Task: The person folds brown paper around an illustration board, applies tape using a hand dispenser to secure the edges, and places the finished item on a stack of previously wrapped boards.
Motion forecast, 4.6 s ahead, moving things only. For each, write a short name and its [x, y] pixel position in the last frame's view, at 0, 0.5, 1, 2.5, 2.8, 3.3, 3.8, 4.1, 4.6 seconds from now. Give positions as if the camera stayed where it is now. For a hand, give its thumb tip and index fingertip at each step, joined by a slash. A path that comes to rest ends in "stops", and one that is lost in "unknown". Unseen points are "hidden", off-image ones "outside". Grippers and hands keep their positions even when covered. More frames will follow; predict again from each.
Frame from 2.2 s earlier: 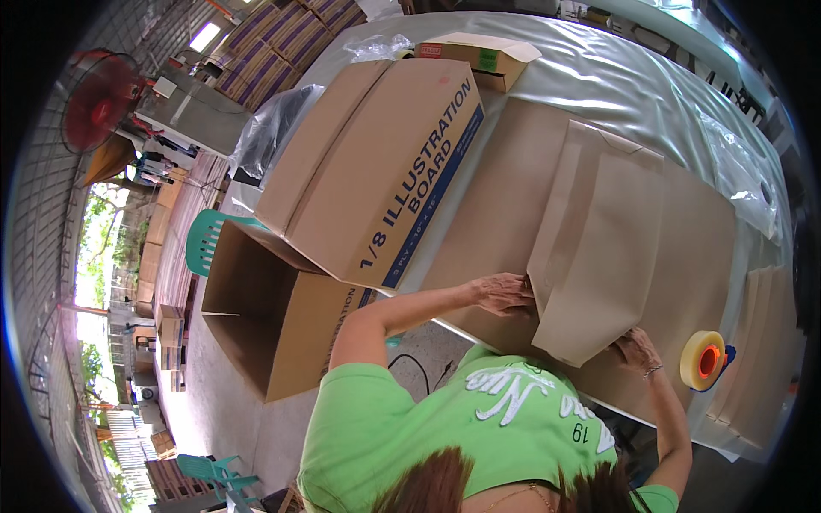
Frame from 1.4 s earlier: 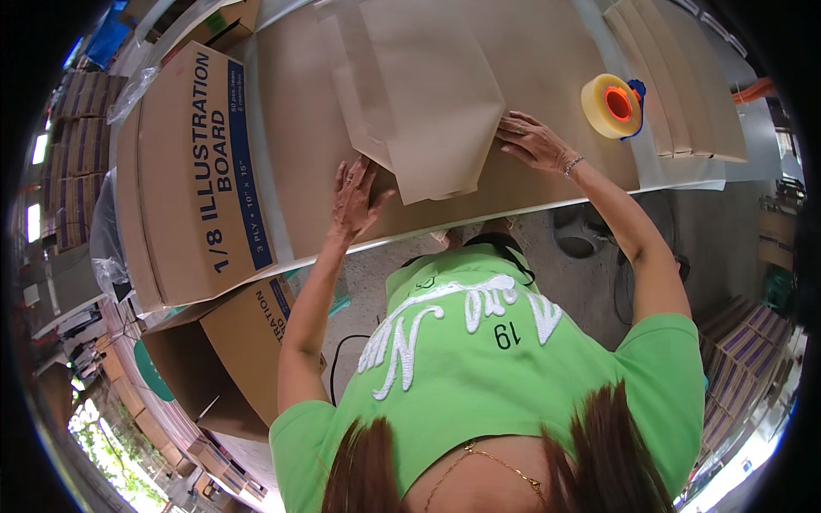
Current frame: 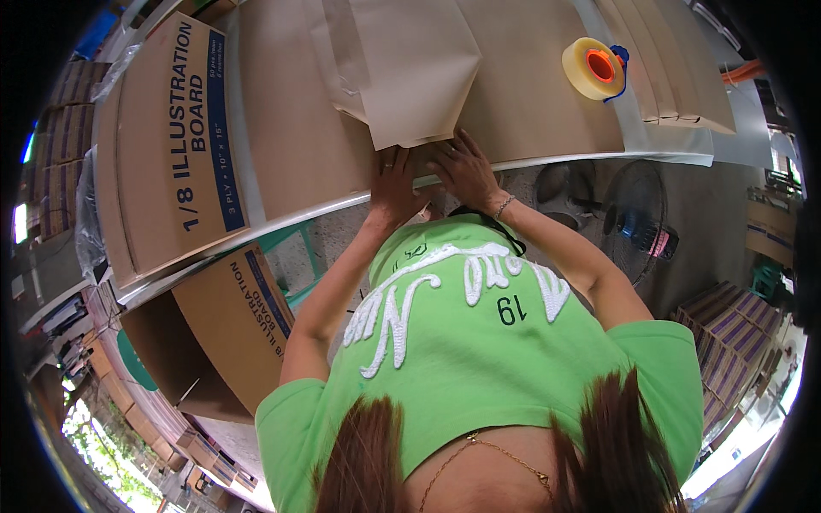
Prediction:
left hand: [439, 188]/[414, 145] [392, 156]/[373, 127] [359, 138]/[346, 113] [338, 84]/[345, 103] [335, 86]/[341, 102] [350, 91]/[355, 100] [360, 97]/[364, 103] [364, 101]/[370, 104] [367, 104]/[373, 102]
right hand: [432, 168]/[430, 148] [476, 108]/[479, 82] [475, 111]/[466, 88] [471, 47]/[475, 77] [472, 47]/[474, 74] [469, 63]/[468, 89] [461, 91]/[449, 113] [459, 94]/[448, 109] [462, 93]/[454, 113]

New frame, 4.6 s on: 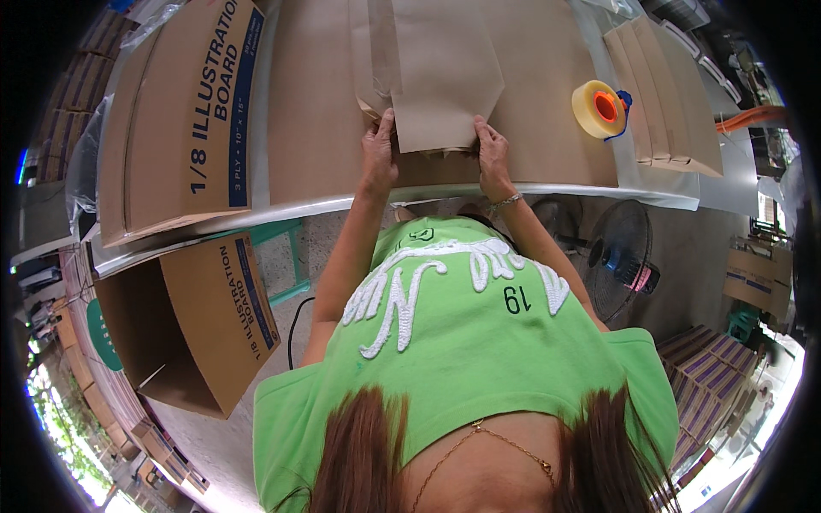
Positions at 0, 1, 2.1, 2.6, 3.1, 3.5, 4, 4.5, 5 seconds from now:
left hand: [390, 110]/[394, 111] [412, 149]/[415, 142] [364, 90]/[371, 105] [385, 108]/[385, 123] [389, 127]/[396, 128] [391, 130]/[398, 130] [404, 143]/[404, 144] [421, 153]/[417, 152] [424, 166]/[419, 170]
right hand: [479, 116]/[468, 132] [468, 130]/[467, 156] [500, 80]/[495, 98] [491, 105]/[485, 123] [474, 138]/[475, 156] [474, 138]/[476, 155] [472, 140]/[476, 156] [467, 146]/[474, 161] [468, 145]/[472, 162]

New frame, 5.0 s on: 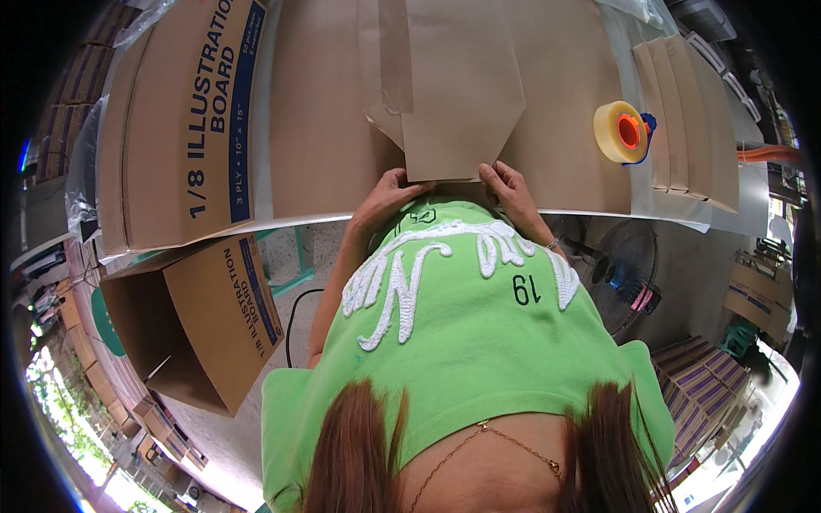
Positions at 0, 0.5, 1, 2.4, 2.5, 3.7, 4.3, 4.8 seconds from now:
left hand: [434, 186]/[428, 185] [432, 168]/[425, 174] [408, 130]/[414, 133] outside outside [444, 98]/[451, 61] [430, 36]/[431, 10] [438, 25]/[443, 1]
right hand: [481, 167]/[485, 183] [485, 157]/[482, 172] [510, 122]/[495, 129] outside outside [457, 75]/[447, 43] [450, 25]/[433, 6] [453, 7]/outside

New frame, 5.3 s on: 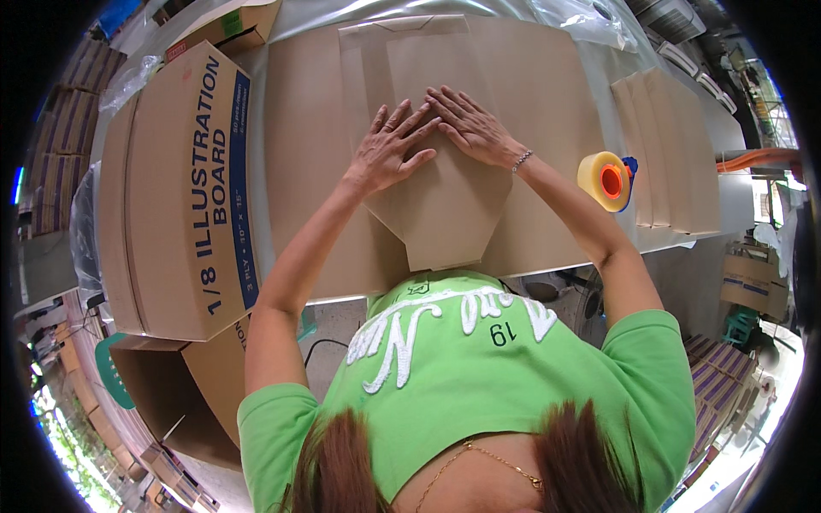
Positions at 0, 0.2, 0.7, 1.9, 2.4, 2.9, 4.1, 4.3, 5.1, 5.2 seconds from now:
left hand: [434, 155]/[439, 119] [439, 184]/[445, 141] [437, 202]/[449, 153] [391, 202]/[353, 157] [407, 257]/[415, 225] [421, 244]/[434, 222] [421, 206]/[423, 202] [422, 204]/[423, 200] [430, 190]/[428, 177] [424, 194]/[426, 166]
right hand: [443, 127]/[431, 96] [448, 152]/[438, 117] [462, 196]/[450, 142] [452, 191]/[441, 140] [453, 192]/[442, 141] [455, 186]/[441, 141] [491, 194]/[477, 150] [507, 193]/[504, 154] [446, 183]/[455, 173] [451, 184]/[456, 172]

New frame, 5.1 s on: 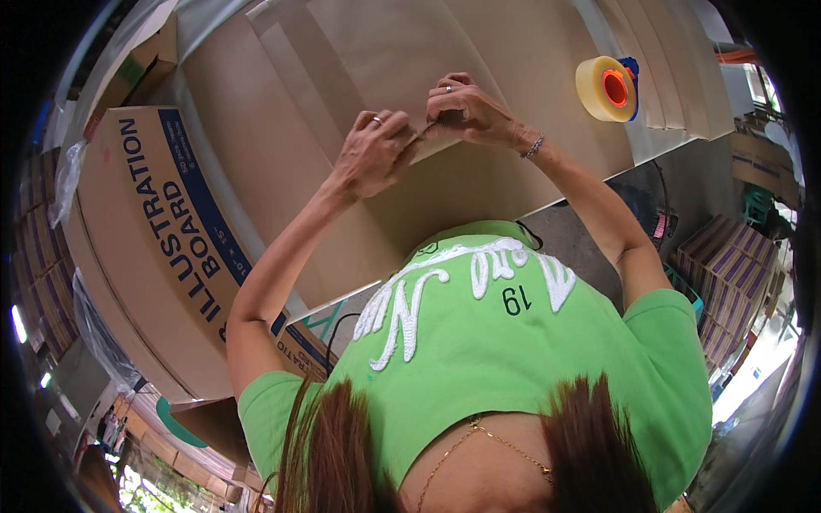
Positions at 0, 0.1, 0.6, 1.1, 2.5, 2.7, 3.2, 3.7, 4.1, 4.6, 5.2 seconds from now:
brown paper-wrapped board package: [375, 71] [373, 73] [378, 75] [383, 79] [387, 63] [386, 63] [388, 63] [389, 62] [386, 59] [388, 64] [388, 70]
left hand: [417, 150]/[410, 136] [412, 157]/[404, 125] [379, 199]/[386, 154] [370, 177]/[367, 154] [417, 126]/[405, 121] [417, 127]/[405, 120] [417, 126]/[405, 121] [415, 126]/[403, 120] [413, 125]/[402, 116] [419, 194]/[424, 163] [437, 185]/[423, 139]
right hand: [433, 139]/[440, 123] [440, 140]/[440, 121] [450, 127]/[438, 119] [457, 127]/[434, 115] [482, 126]/[478, 85] [483, 122]/[476, 91] [493, 120]/[477, 89] [456, 139]/[456, 116] [426, 126]/[434, 110] [424, 119]/[432, 111] [418, 119]/[430, 107]

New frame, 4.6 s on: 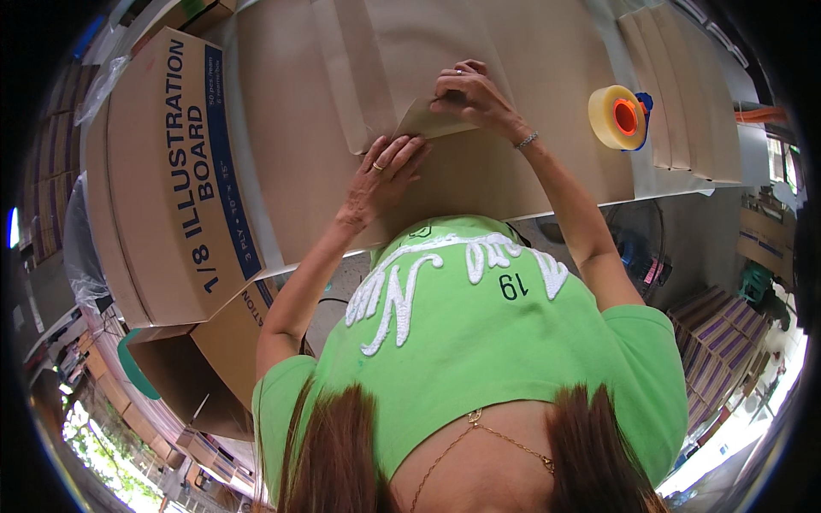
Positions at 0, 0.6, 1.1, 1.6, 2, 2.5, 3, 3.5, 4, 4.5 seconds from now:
brown paper-wrapped board package: [418, 54] [416, 58] [411, 48] [404, 50] [391, 41] [407, 45] [401, 60] stops
blue and orange tape dispenser: [620, 118] [620, 118] [620, 118] [620, 118] [620, 118] [620, 118] [620, 118] [613, 110] [618, 83] [472, 60]
left hand: [418, 177]/[428, 146] [437, 170]/[431, 120] [437, 160]/[430, 111] [395, 154]/[413, 110] [378, 139]/[400, 117] [432, 140]/[430, 109] [457, 144]/[420, 106] [454, 144]/[418, 104] [448, 149]/[418, 103] [439, 143]/[424, 102]
right hand: [438, 105]/[446, 100] [432, 103]/[445, 95] [438, 98]/[435, 80] [447, 126]/[426, 99] [447, 128]/[426, 101] [456, 122]/[429, 98] [553, 92]/[559, 59] [624, 119]/[622, 112] [628, 93]/[633, 77] [501, 62]/[469, 26]

